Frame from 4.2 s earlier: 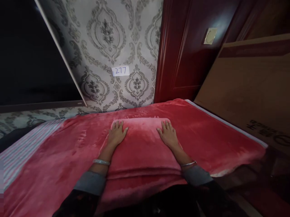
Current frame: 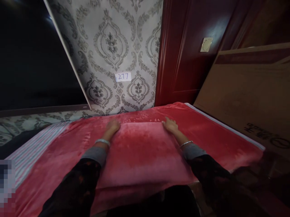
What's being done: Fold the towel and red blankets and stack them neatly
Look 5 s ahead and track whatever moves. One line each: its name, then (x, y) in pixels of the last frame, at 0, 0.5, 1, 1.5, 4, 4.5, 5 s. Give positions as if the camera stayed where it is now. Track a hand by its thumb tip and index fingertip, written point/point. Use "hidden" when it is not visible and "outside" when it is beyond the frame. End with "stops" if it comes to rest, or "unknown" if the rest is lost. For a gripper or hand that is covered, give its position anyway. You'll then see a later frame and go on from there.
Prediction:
left hand: (126, 122)/(123, 120) (140, 131)/(137, 125) (130, 129)/(127, 124) (120, 131)/(118, 126) (112, 143)/(111, 146) (105, 157)/(105, 153) (103, 160)/(103, 158)

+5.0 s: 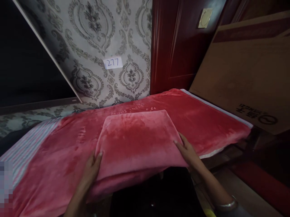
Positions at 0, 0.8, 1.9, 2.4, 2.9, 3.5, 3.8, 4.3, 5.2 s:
folded red plush blanket: (140, 141) (139, 140) (138, 144) (135, 143) (134, 128) (137, 136) (138, 136) (138, 135) (134, 136)
right hand: (174, 140)/(174, 132) (151, 114)/(152, 108) (162, 115)/(165, 113) (163, 114)/(166, 114) (164, 98)/(164, 99) (180, 149)/(176, 142) (186, 145)/(177, 142) (187, 149)/(182, 144) (147, 143)/(148, 131)

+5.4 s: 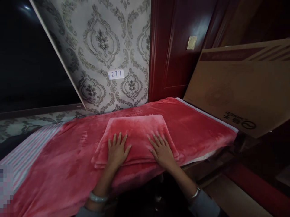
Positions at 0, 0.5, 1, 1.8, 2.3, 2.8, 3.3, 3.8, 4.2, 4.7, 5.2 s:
left hand: (128, 145)/(126, 136) (153, 164)/(157, 151) (153, 165)/(157, 152) (139, 166)/(143, 151) (136, 162)/(139, 151) (126, 163)/(128, 149) (127, 163)/(128, 150) (125, 164)/(128, 151) (124, 160)/(128, 149) (106, 161)/(106, 150) unknown
right hand: (150, 149)/(148, 139) (148, 133)/(144, 126) (156, 122)/(155, 118) (141, 124)/(140, 119) (135, 123)/(135, 117) (126, 129)/(125, 123) (116, 130)/(115, 123) (111, 132)/(111, 125) (154, 153)/(151, 142) (166, 157)/(161, 146) (169, 158)/(164, 146)

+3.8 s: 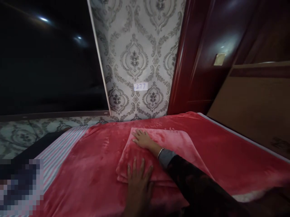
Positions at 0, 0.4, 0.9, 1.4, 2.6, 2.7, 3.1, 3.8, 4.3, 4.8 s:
left hand: (147, 179)/(152, 165) (146, 175)/(151, 163) (128, 171)/(127, 159) unknown
right hand: (133, 140)/(132, 133) (181, 174)/(177, 159) (196, 183)/(190, 167) (200, 185)/(193, 168) (201, 184)/(196, 169) stops

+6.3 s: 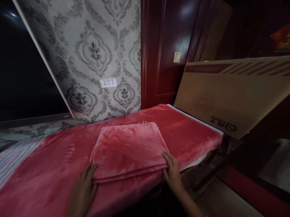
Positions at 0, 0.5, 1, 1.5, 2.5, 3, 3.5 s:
folded red plush blanket: (130, 149) (130, 149) (130, 149) (128, 151) (134, 131) (132, 150) (134, 151)
left hand: (93, 178)/(96, 165) (91, 178)/(95, 165) (92, 178)/(95, 165) (92, 177)/(95, 165) (82, 108)/(79, 105) unknown
right hand: (166, 167)/(162, 154) (170, 165)/(163, 153) (169, 167)/(164, 153) (170, 166)/(164, 152) (178, 101)/(178, 99) (154, 118)/(154, 121) (153, 123)/(154, 120)

